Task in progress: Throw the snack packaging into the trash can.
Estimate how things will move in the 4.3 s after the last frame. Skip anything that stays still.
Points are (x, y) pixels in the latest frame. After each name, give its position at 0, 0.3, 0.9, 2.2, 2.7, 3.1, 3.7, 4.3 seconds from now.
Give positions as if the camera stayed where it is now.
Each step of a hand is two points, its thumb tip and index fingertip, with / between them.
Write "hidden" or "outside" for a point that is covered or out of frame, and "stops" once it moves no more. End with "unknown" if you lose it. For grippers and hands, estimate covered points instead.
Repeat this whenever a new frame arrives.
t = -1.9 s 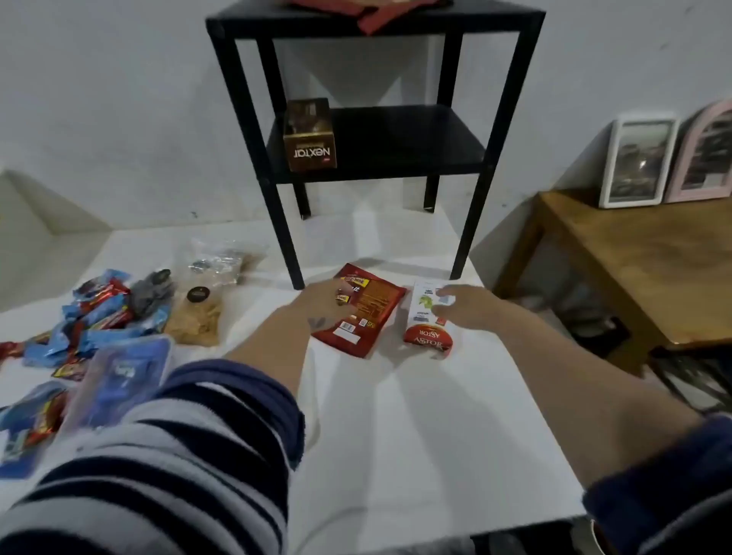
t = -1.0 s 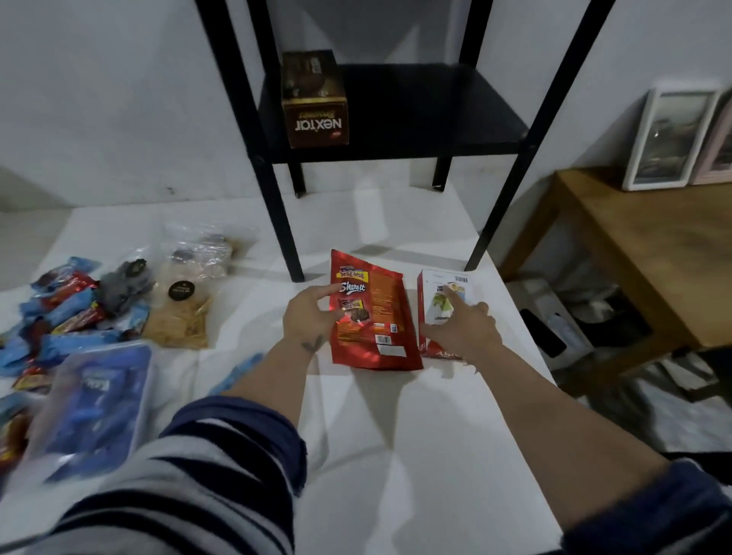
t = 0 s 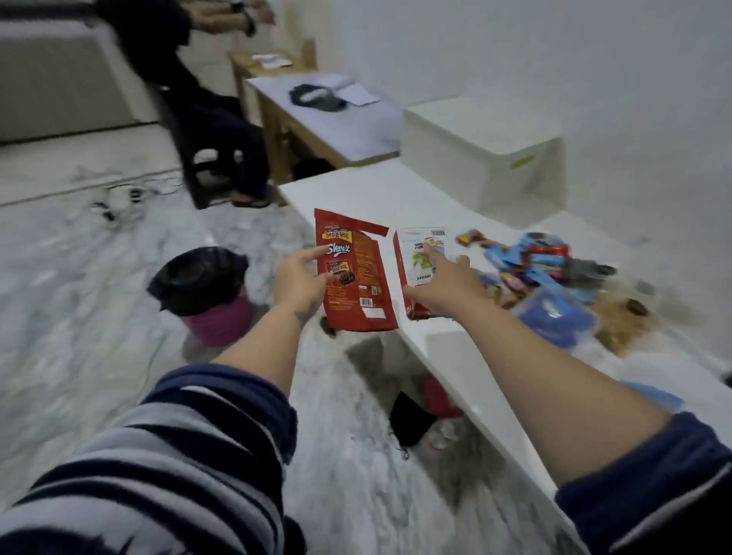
red Beng-Beng snack pouch: (355, 272) (213, 253) (157, 232) hidden hidden hidden hidden hidden
white and red snack carton: (421, 269) (275, 242) (208, 213) (176, 210) hidden hidden hidden hidden
left hand: (339, 270)/(328, 242) (200, 251)/(187, 230) (144, 231)/(133, 222) (206, 181)/(213, 179) (356, 169)/(370, 166) (550, 227)/(566, 224) outside outside
right hand: (400, 285)/(427, 241) (258, 255)/(279, 219) (196, 220)/(207, 206) (222, 178)/(238, 179) (369, 180)/(388, 181) (567, 252)/(595, 257) outside outside

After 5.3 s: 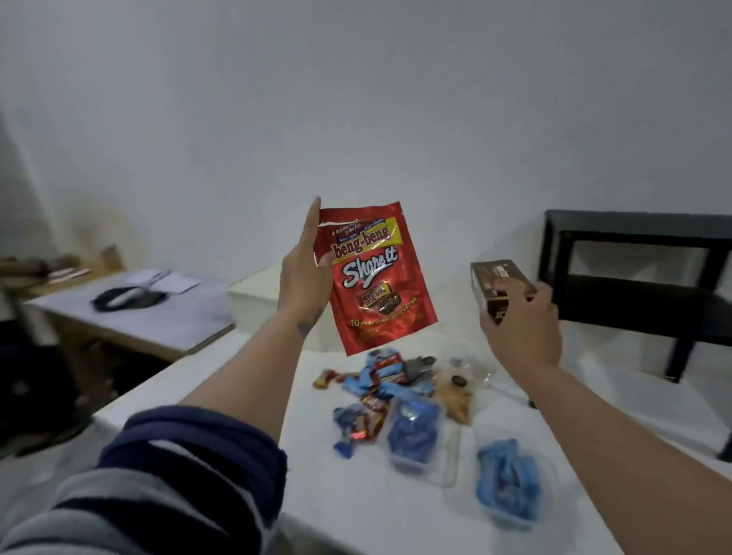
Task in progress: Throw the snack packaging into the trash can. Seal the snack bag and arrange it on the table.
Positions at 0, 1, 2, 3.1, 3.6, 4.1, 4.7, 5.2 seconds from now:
red Beng-Beng snack pouch: (373, 276) outside outside hidden hidden hidden hidden hidden
brown Nextar box: (503, 288) (34, 449) outside hidden hidden hidden hidden hidden
left hand: (329, 247)/(313, 196) outside outside (69, 385)/(83, 379) (275, 375)/(287, 368) (410, 396)/(419, 391) (419, 361)/(422, 350) (425, 377)/(426, 344)
right hand: (487, 309)/(502, 289) (36, 465)/(39, 439) outside (105, 380)/(117, 373) (304, 388)/(316, 379) (456, 421)/(460, 411) (448, 363)/(454, 359) (458, 352)/(459, 355)

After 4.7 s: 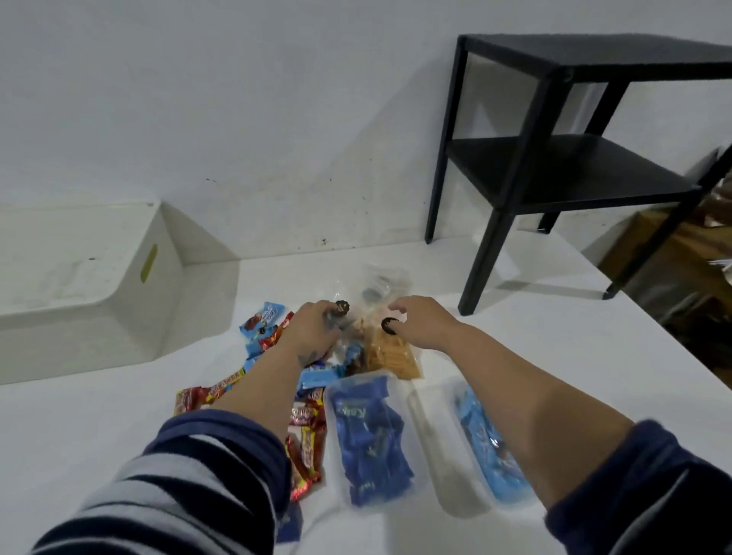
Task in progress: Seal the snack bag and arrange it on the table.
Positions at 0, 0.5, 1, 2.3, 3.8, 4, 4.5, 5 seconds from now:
clear bag of dark snacks: (337, 316) (337, 314) (324, 322) (322, 321) (321, 319) (324, 321) (325, 320) (312, 309)
left hand: (342, 327)/(335, 306) (346, 334)/(325, 283) (329, 339)/(302, 296) (331, 339)/(299, 294) (317, 272)/(322, 279) (320, 277)/(325, 282) (311, 335)/(311, 305) (295, 325)/(297, 297)
right hand: (391, 321)/(389, 306) (379, 285)/(378, 287) (365, 283)/(367, 285) (328, 267)/(329, 268) (325, 277)/(325, 277) (332, 272)/(330, 279) (331, 283)/(330, 259) (327, 309)/(322, 280)

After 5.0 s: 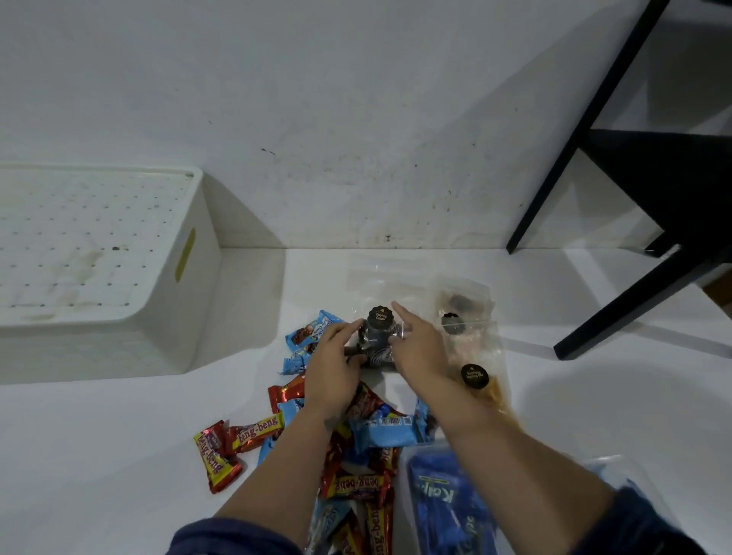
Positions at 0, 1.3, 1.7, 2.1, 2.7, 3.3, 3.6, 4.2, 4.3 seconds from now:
clear bag of dark snacks: (379, 332) (289, 247) stops
clear bag of orange stick snacks: (485, 389) (485, 389) (485, 389) (513, 395) (552, 412) (571, 410) (578, 411) stops
left hand: (358, 352)/(363, 316) (318, 315)/(300, 286) (445, 358)/(424, 326) (507, 414)/(441, 332) (520, 428)/(476, 332) (525, 420)/(504, 326) (528, 421)/(505, 324) (534, 422)/(510, 325) (534, 421)/(509, 325)
right hand: (400, 336)/(395, 297) (358, 277)/(342, 264) (482, 307)/(460, 297) (511, 328)/(503, 318) (555, 336)/(546, 332) (557, 328)/(550, 324) (554, 323)/(543, 315) (539, 311)/(533, 311) (538, 311)/(530, 309)

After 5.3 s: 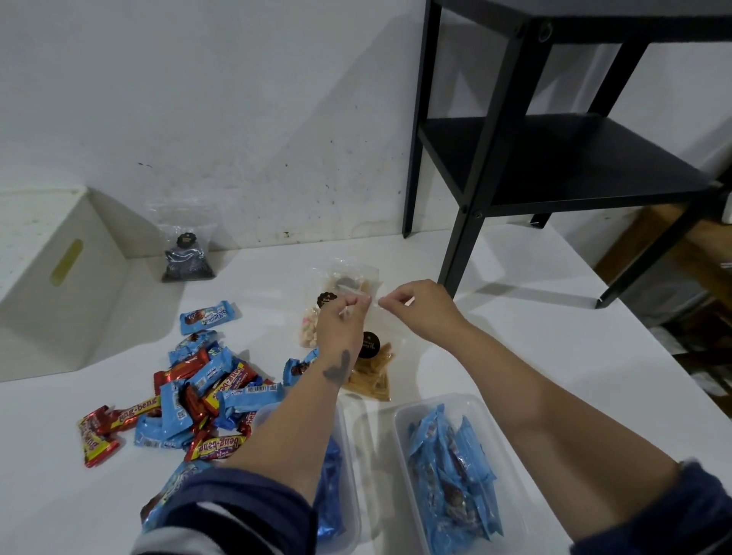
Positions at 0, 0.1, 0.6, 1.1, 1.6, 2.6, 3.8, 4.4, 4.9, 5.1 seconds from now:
clear bag of orange stick snacks: (371, 356) (372, 356) (372, 353) (357, 301) (235, 246) (229, 250) stops
clear bag of pastel candies: (317, 318) (317, 318) (317, 318) (317, 318) (317, 318) (317, 318) (344, 355) stops
left hand: (369, 292)/(372, 307) (372, 293)/(376, 307) (362, 359)/(355, 310) (309, 307)/(298, 279) (250, 337)/(227, 296) (313, 313)/(297, 288) (328, 391)/(323, 316) (333, 386)/(329, 316) (334, 383)/(332, 314) (333, 373)/(329, 315)
right hand: (379, 300)/(381, 308) (386, 296)/(384, 306) (393, 307)/(388, 288) (382, 295)/(360, 254) (255, 238)/(242, 209) (324, 268)/(318, 258) (372, 317)/(370, 317) (367, 306)/(366, 307) (360, 296)/(358, 302) (357, 289)/(347, 293)

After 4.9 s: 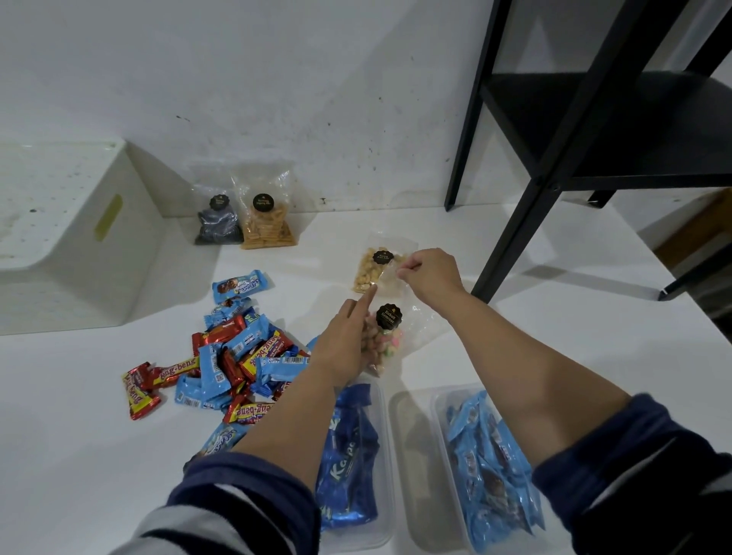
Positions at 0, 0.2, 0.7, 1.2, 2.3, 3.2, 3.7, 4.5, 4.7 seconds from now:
clear bag of pastel candies: (388, 327) (387, 328) (386, 320) (385, 317) (383, 326) (312, 210) stops
clear bag of beige puffed snacks: (379, 267) (379, 267) (379, 267) (379, 267) (379, 267) (379, 267) (379, 267) (382, 286) (386, 308)
left hand: (370, 358)/(372, 287) (370, 348)/(369, 288) (369, 353)/(368, 281) (375, 342)/(365, 281) (364, 322)/(372, 285) (346, 332)/(317, 275) (349, 306)/(318, 269) (375, 309)/(357, 252) (372, 333)/(359, 265)
right hand: (403, 270)/(400, 276) (400, 262)/(389, 267) (423, 280)/(406, 281) (443, 286)/(418, 283) (404, 317)/(399, 266) (326, 213)/(321, 163) (364, 219)/(353, 208) (411, 245)/(408, 248) (420, 264)/(421, 267)

